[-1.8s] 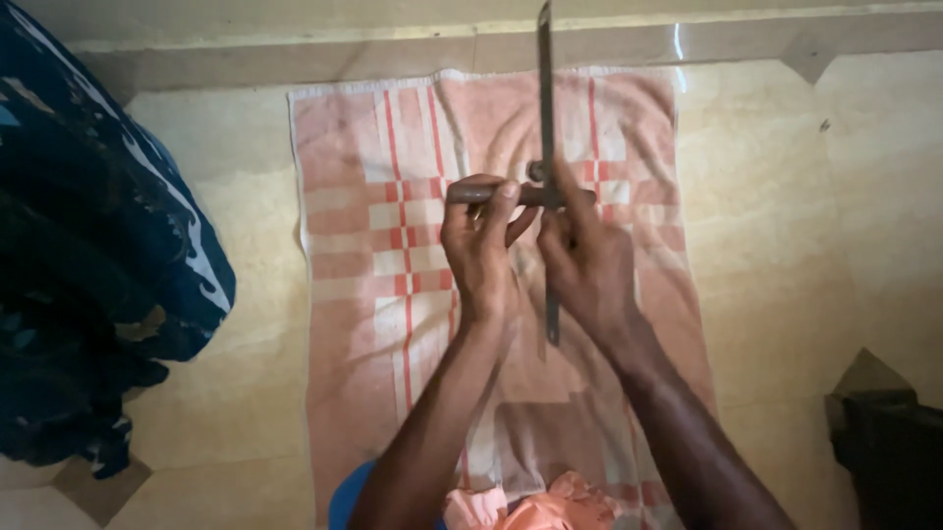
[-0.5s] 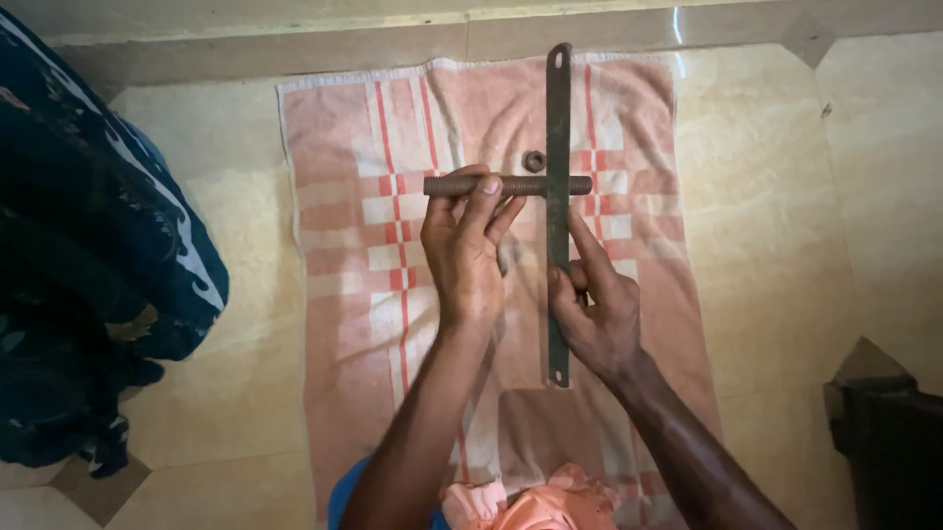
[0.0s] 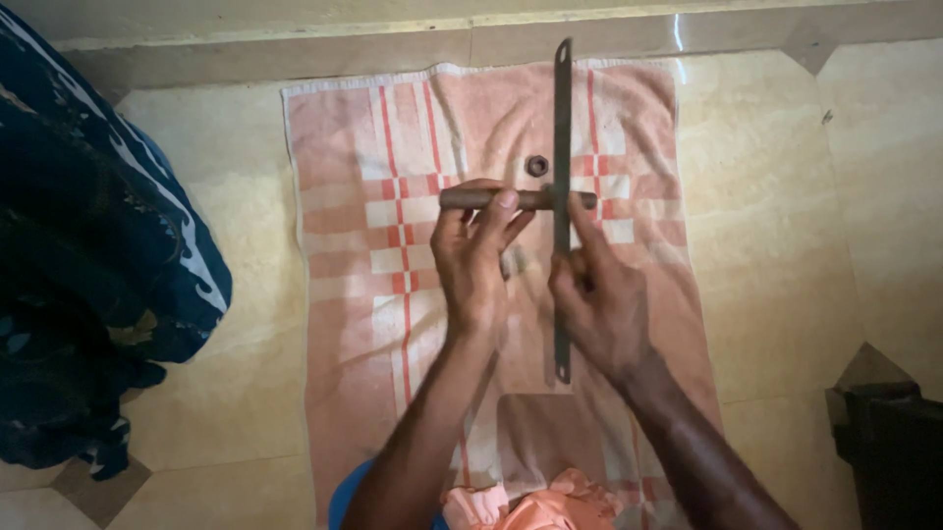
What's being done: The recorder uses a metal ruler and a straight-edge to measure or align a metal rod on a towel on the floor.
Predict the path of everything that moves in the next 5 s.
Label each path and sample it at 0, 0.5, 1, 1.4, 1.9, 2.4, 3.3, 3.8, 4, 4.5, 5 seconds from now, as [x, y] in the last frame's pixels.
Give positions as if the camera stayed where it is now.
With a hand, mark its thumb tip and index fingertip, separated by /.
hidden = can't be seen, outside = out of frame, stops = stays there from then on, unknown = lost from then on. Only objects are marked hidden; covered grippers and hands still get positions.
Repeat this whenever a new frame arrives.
rusty threaded metal rod: [519, 199] [519, 202] [484, 175] [501, 184] [494, 187] [508, 191] [487, 166] [517, 198] [525, 194] [548, 198] [562, 199]
flat ruler-like hacksaw blade: [561, 212] [562, 189] [572, 227] [566, 214] [562, 229] [565, 187] [598, 238] [625, 182] [631, 176] [637, 190] [649, 193]
left hand: [501, 196]/[495, 187] [510, 202]/[503, 188] [457, 180]/[451, 163] [479, 186]/[473, 170] [472, 188]/[470, 177] [498, 190]/[495, 175] [461, 163]/[457, 154] [490, 194]/[486, 169] [495, 204]/[487, 167] [514, 213]/[514, 181] [473, 210]/[525, 186]
right hand: [559, 262]/[580, 191] [566, 225]/[580, 162] [576, 296]/[592, 225] [570, 275]/[589, 206] [572, 264]/[572, 195] [579, 215]/[579, 148] [583, 280]/[609, 219] [606, 219]/[599, 190] [611, 212]/[603, 189] [636, 201]/[622, 197] [648, 193]/[632, 192]

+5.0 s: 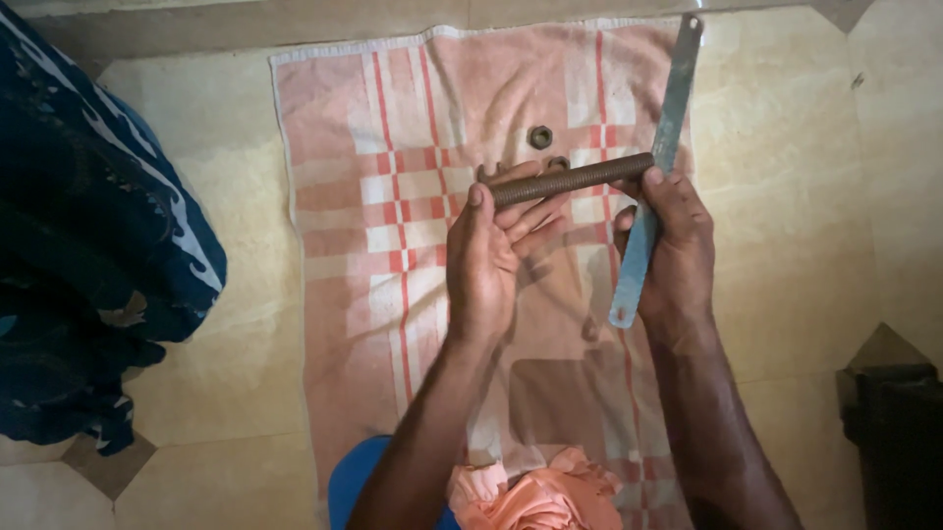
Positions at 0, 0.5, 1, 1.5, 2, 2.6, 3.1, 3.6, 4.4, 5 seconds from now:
rusty threaded metal rod: [567, 180] [552, 157] [563, 159] [569, 173] [549, 164] [560, 174] [523, 139] [526, 184] [508, 190] [512, 195]
flat ruler-like hacksaw blade: [660, 174] [565, 185] [546, 198] [544, 181] [538, 193] [544, 174] [632, 183] [617, 198] [579, 163] [512, 224]
left hand: [473, 191]/[528, 165] [470, 182]/[513, 143] [469, 181]/[522, 148] [483, 181]/[527, 162] [482, 173]/[521, 158] [496, 179]/[528, 158] [432, 149]/[487, 123] [421, 134]/[495, 139] [489, 160]/[506, 153] [497, 169]/[517, 162]
right hand: [659, 174]/[642, 172] [567, 253]/[589, 169] [560, 260]/[566, 175] [551, 239]/[560, 151] [548, 232]/[552, 144] [550, 224]/[558, 139] [610, 243]/[637, 167] [615, 210]/[590, 213] [581, 206]/[564, 193] [535, 237]/[534, 224]

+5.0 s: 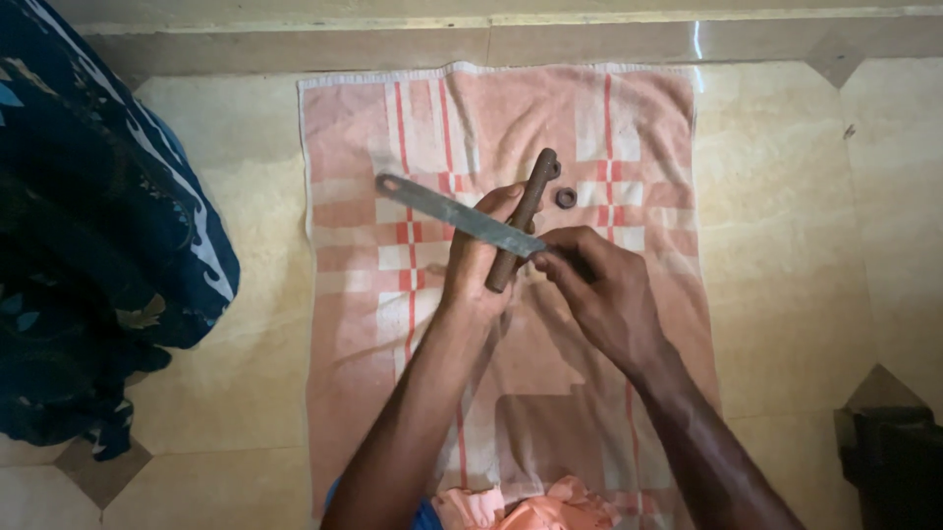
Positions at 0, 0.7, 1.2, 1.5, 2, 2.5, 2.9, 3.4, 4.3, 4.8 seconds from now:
rusty threaded metal rod: [523, 218] [523, 218] [515, 217] [533, 218] [540, 226] [545, 235] [544, 231] [510, 180] [484, 188] [461, 183]
flat ruler-like hacksaw blade: [523, 244] [537, 237] [520, 253] [607, 164] [614, 166] [617, 168] [613, 175] [616, 176] [573, 212] [563, 248]
left hand: [510, 193]/[529, 187] [508, 192]/[526, 186] [505, 192]/[517, 187] [518, 195]/[538, 182] [532, 204]/[551, 187] [550, 214]/[565, 186] [548, 226]/[557, 209] [519, 192]/[525, 170] [511, 189]/[509, 173] [477, 184]/[479, 169]
right hand: [545, 257]/[544, 244] [555, 248]/[554, 241] [560, 276]/[547, 254] [605, 214]/[604, 205] [627, 197]/[623, 167] [627, 193]/[621, 172] [604, 199]/[602, 191] [606, 195]/[608, 186] [581, 239]/[591, 159] [560, 264]/[567, 175]

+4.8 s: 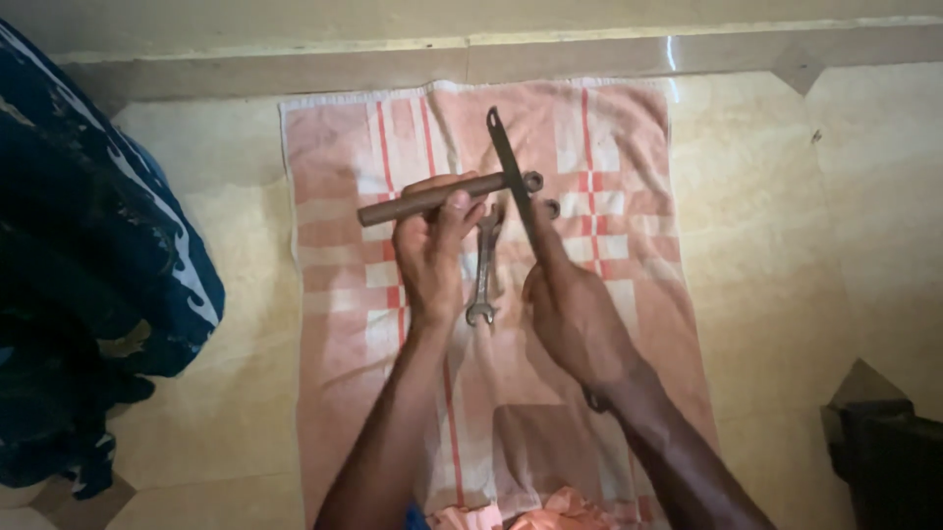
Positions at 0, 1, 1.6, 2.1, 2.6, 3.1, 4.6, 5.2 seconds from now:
rusty threaded metal rod: [439, 197] [445, 192] [420, 169] [454, 186] [448, 184] [461, 197] [492, 219] [480, 208]
flat ruler-like hacksaw blade: [542, 258] [534, 240] [564, 248] [547, 220] [548, 235] [546, 232] [566, 236] [562, 239]
left hand: [454, 198]/[457, 183] [457, 187]/[463, 186] [430, 159]/[438, 158] [479, 184]/[474, 170] [462, 177]/[467, 164] [471, 189]/[479, 181] [505, 212]/[512, 204] [490, 201]/[499, 188]
right hand: [540, 274]/[542, 186] [534, 253]/[548, 188] [555, 268]/[560, 217] [554, 238]/[555, 182] [550, 231]/[546, 183] [548, 233]/[546, 185] [571, 240]/[576, 194] [567, 251]/[569, 203]

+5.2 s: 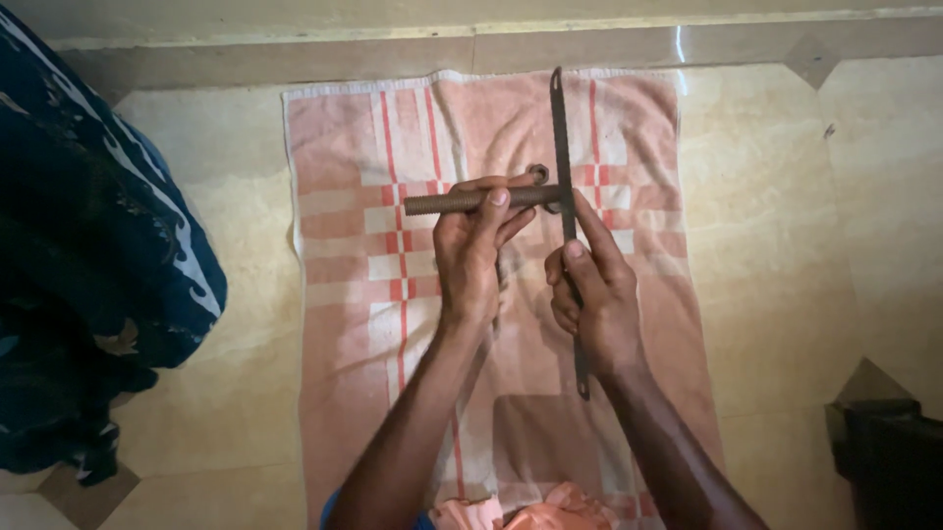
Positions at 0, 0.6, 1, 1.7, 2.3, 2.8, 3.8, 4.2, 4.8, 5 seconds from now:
rusty threaded metal rod: [486, 199] [468, 176] [461, 178] [467, 199] [497, 216] [485, 206] [476, 194] [498, 211] [471, 189] [478, 189]
flat ruler-like hacksaw blade: [569, 233] [562, 233] [554, 229] [550, 279] [570, 221] [562, 241] [563, 243] [579, 221] [573, 226] [571, 219]
left hand: [498, 193]/[506, 179] [477, 168]/[484, 160] [470, 170]/[481, 164] [471, 189]/[476, 185] [509, 204]/[517, 200] [499, 199]/[502, 189] [483, 181]/[491, 178] [503, 199]/[510, 190] [475, 179]/[482, 171] [481, 179]/[491, 169]
right hand: [575, 245]/[577, 197] [564, 246]/[558, 199] [559, 235]/[555, 186] [551, 283]/[550, 244] [573, 236]/[578, 191] [573, 241]/[572, 198] [568, 257]/[570, 211] [581, 228]/[579, 185] [580, 247]/[579, 196] [576, 242]/[576, 190]

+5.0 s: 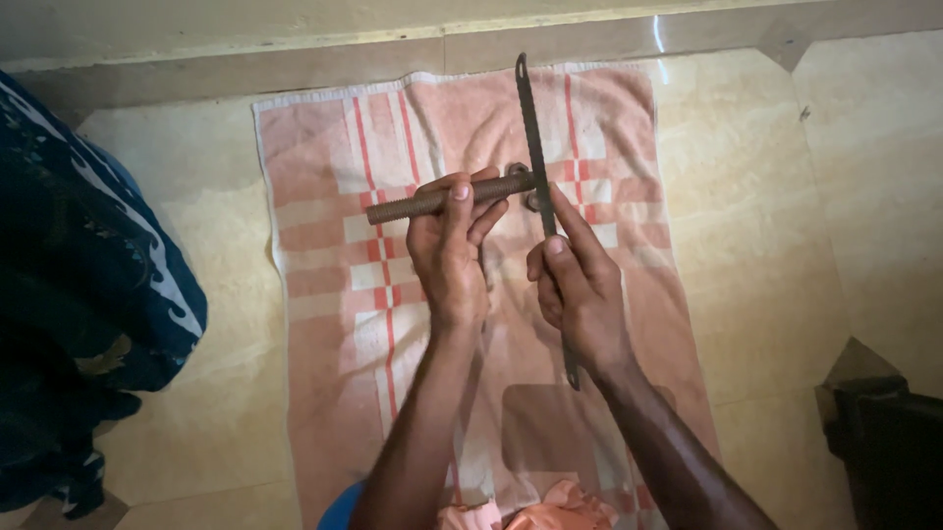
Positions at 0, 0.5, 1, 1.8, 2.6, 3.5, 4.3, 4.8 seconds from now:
rusty threaded metal rod: [452, 197] [466, 208] [453, 201] [457, 203] [444, 192] [480, 190] [479, 195] [457, 211]
flat ruler-like hacksaw blade: [548, 222] [565, 216] [561, 224] [552, 223] [536, 237] [565, 179] [565, 201] [582, 212]
left hand: [455, 187]/[465, 176] [477, 196]/[485, 186] [459, 189]/[469, 181] [474, 190]/[481, 181] [449, 179]/[457, 183] [482, 171]/[492, 171] [495, 186]/[501, 175] [466, 203]/[476, 198]
right hand: [554, 245]/[552, 192] [570, 227]/[571, 177] [569, 244]/[570, 191] [562, 233]/[561, 185] [536, 247]/[539, 199] [562, 208]/[566, 167] [575, 205]/[576, 157] [589, 207]/[579, 163]

